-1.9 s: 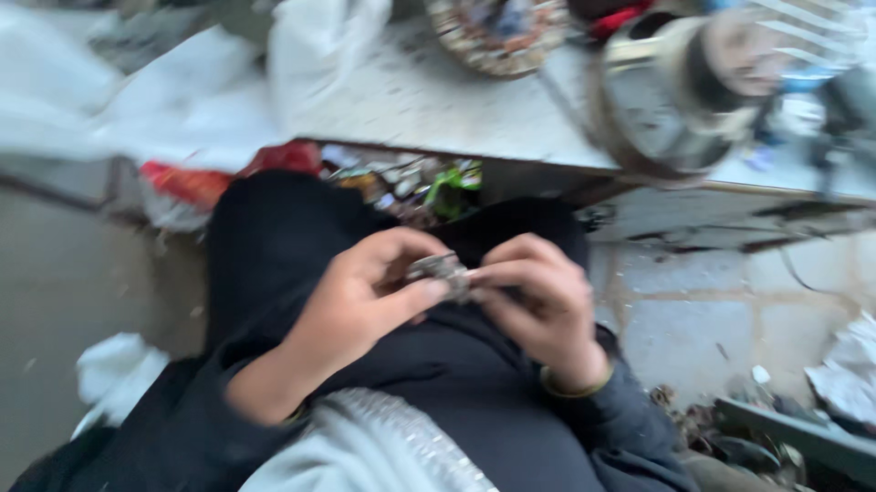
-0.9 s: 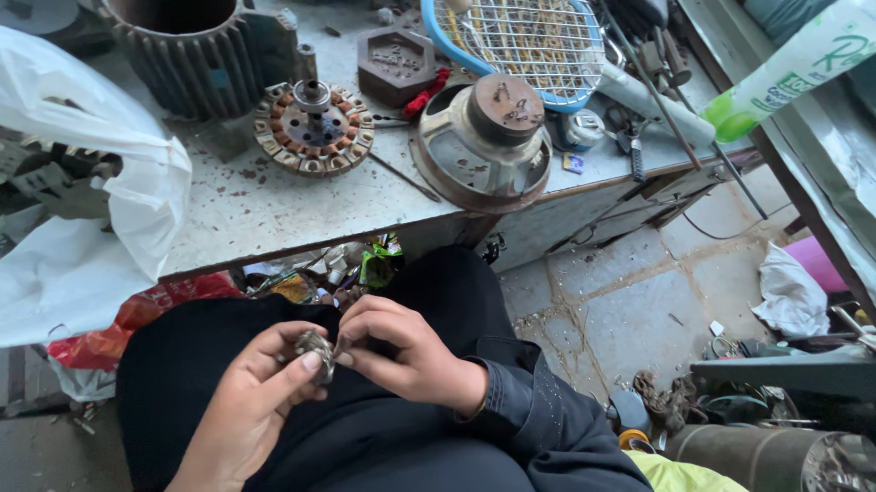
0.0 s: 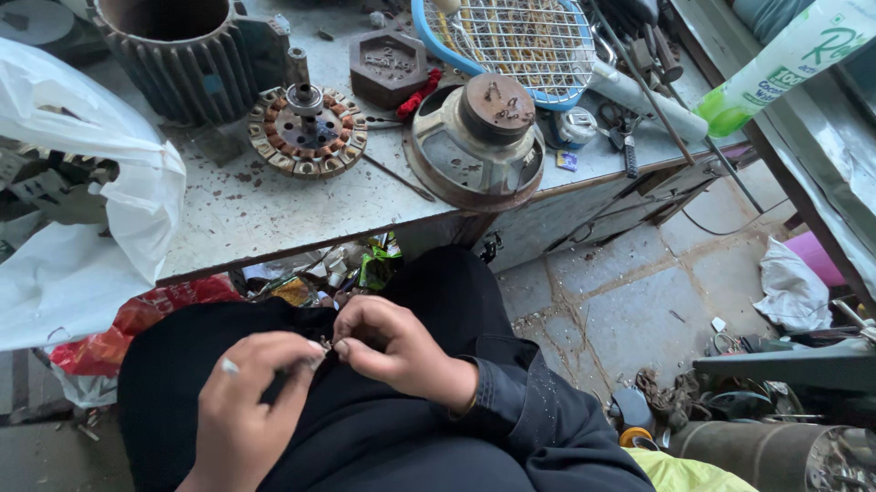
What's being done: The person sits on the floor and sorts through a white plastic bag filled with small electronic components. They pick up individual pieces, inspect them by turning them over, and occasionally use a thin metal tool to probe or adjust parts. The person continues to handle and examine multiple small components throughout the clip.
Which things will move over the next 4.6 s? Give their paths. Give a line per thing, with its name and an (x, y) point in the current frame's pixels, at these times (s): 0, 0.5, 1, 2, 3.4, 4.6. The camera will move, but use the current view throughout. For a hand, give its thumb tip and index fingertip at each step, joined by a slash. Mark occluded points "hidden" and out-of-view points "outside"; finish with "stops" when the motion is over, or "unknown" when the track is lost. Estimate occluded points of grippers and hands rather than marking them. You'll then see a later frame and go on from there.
white plastic bag of components: (68, 191) (68, 191) (68, 191) (68, 191) outside (16, 199)
small rounded grey component: (315, 351) (328, 353) (315, 349) (248, 324) hidden hidden
left hand: (313, 365)/(309, 349) (316, 363)/(326, 334) (308, 349)/(315, 329) (230, 328)/(245, 300) outside outside
right hand: (340, 350)/(341, 339) (352, 356)/(349, 350) (414, 273)/(411, 268) (473, 432)/(469, 442) outside outside

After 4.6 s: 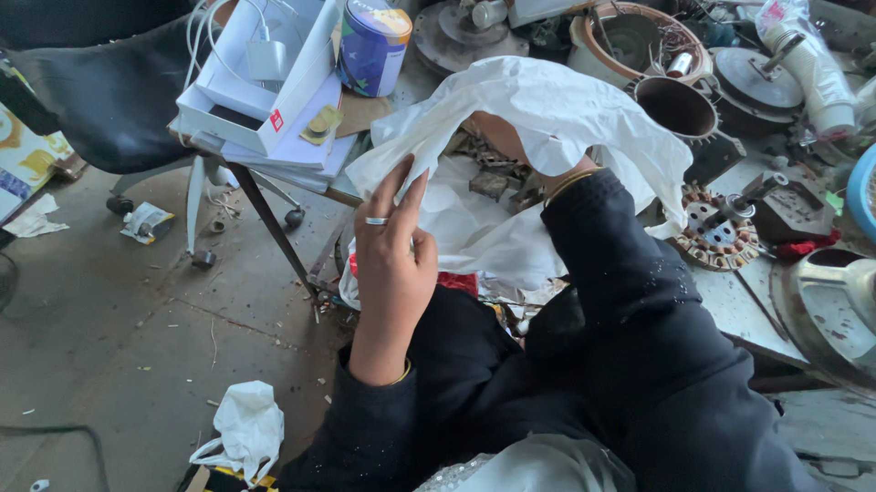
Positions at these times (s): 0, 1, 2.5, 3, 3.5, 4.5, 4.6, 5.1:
left hand: (413, 231)/(421, 171) (415, 229)/(425, 172) (428, 231)/(444, 171) (426, 230)/(439, 172) (423, 232)/(428, 173) (426, 226)/(430, 168) (427, 229)/(435, 169) (430, 227)/(439, 168)
right hand: (463, 114)/(457, 100) (460, 149)/(448, 125) (492, 125)/(488, 118) (483, 140)/(466, 124) (477, 124)/(474, 106) (496, 148)/(492, 106) (496, 132)/(483, 103) (470, 162)/(470, 117)

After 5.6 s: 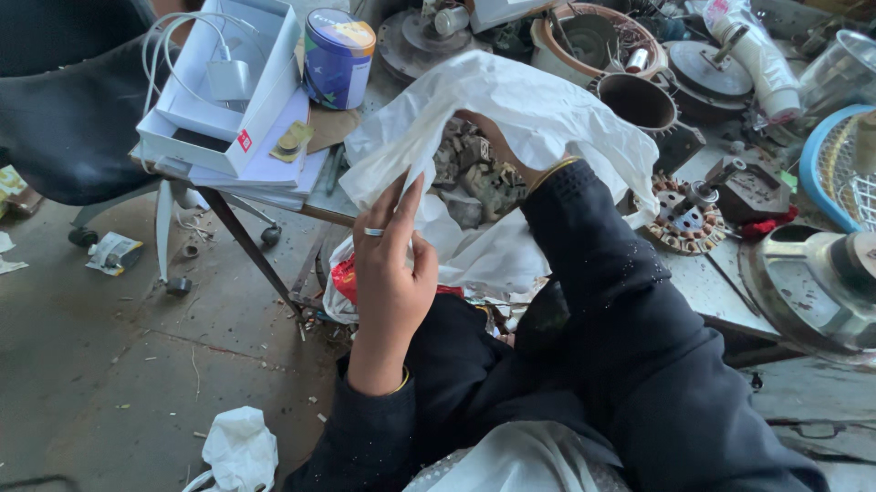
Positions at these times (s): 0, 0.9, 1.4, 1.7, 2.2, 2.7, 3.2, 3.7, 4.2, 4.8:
left hand: (413, 236)/(417, 177) (416, 237)/(419, 173) (414, 237)/(417, 172) (414, 237)/(417, 173) (407, 237)/(413, 174) (384, 233)/(401, 177) (382, 232)/(390, 166) (390, 229)/(398, 169) (424, 225)/(405, 162) (400, 226)/(405, 161)
right hand: (460, 107)/(449, 97) (484, 110)/(468, 90) (473, 178)/(471, 140) (493, 122)/(482, 87) (461, 119)/(455, 96) (463, 153)/(449, 123) (440, 166)/(449, 144) (489, 170)/(475, 135) (468, 134)/(466, 101) (471, 221)/(464, 177)

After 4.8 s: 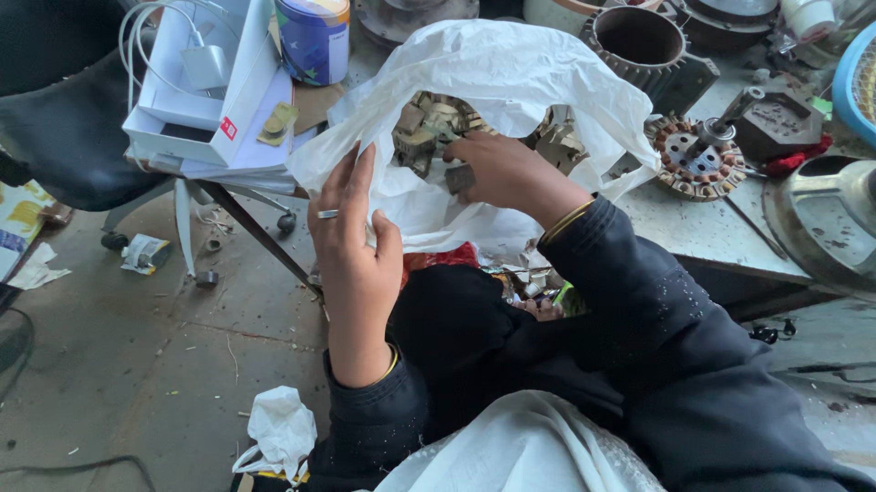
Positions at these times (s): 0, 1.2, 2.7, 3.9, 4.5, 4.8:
white plastic bag of components: (479, 134) (478, 142) (500, 135) (485, 132) (527, 164) (527, 164)
rectangular slotted grey component: (460, 178) hidden (649, 334) (642, 325) (673, 328) (677, 345)
left hand: (376, 217)/(366, 149) (413, 219)/(395, 181) (446, 195)/(435, 152) (424, 121)/(409, 115) (671, 341)/(669, 309) (671, 343)/(670, 322)
right hand: (462, 200)/(449, 154) (469, 123)/(464, 120) (656, 334)/(656, 311) (647, 323)/(646, 308) (683, 332)/(684, 323) (698, 335)/(686, 328)

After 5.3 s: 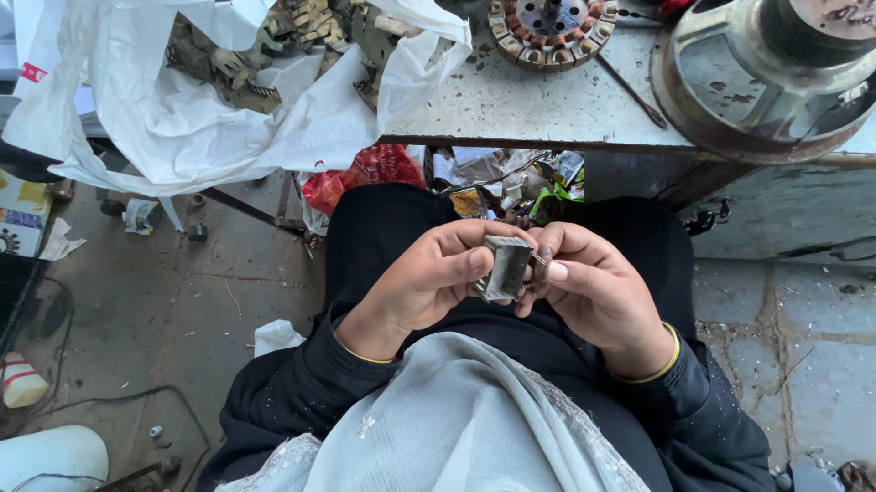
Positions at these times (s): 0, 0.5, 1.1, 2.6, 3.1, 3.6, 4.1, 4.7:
rectangular slotted grey component: (504, 268) (505, 288) (508, 283) (492, 257) (492, 257) (486, 262) (476, 259) (482, 281)
left hand: (479, 254)/(522, 239) (481, 295)/(524, 258) (486, 280)/(532, 260) (467, 270)/(508, 218) (469, 256)/(505, 218) (473, 273)/(502, 226) (461, 267)/(489, 220) (472, 313)/(498, 244)
right hand: (555, 264)/(543, 260) (555, 297)/(547, 296) (558, 269)/(544, 275) (544, 267)/(537, 258) (530, 264)/(532, 254) (517, 275)/(515, 280) (514, 279)/(509, 276) (516, 279)/(527, 270)

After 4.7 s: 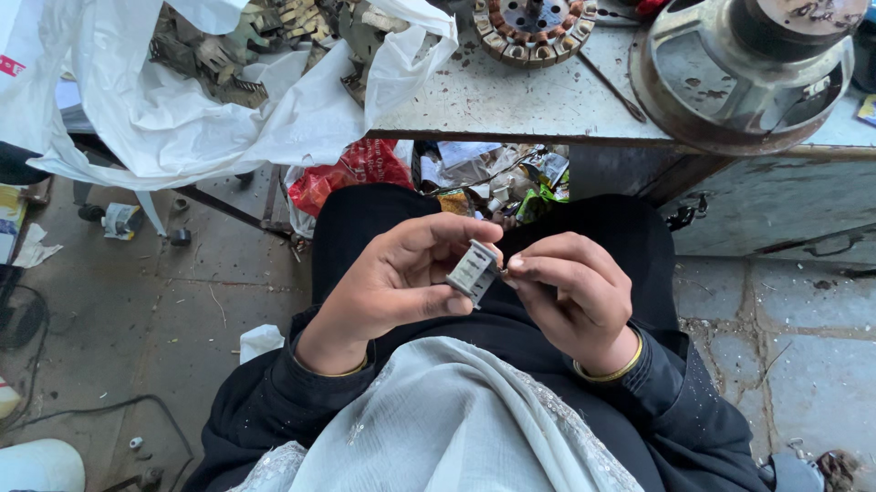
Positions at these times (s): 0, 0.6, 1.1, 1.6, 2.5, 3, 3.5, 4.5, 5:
rectangular slotted grey component: (474, 272) (482, 267) (497, 257) (501, 256) (496, 246) (478, 240) (458, 221) (490, 248) (486, 245)
left hand: (465, 303)/(489, 235) (465, 288)/(493, 217) (483, 275)/(507, 218) (488, 274)/(508, 217) (488, 283)/(488, 225) (475, 267)/(474, 215) (462, 242)/(451, 195) (473, 260)/(492, 210) (472, 255)/(489, 209)
right hand: (507, 271)/(518, 260) (519, 278)/(527, 265) (532, 257)/(528, 238) (535, 248)/(530, 231) (518, 241)/(515, 234) (498, 236)/(501, 226) (486, 250)/(498, 245) (523, 235)/(516, 227) (522, 236)/(512, 222)

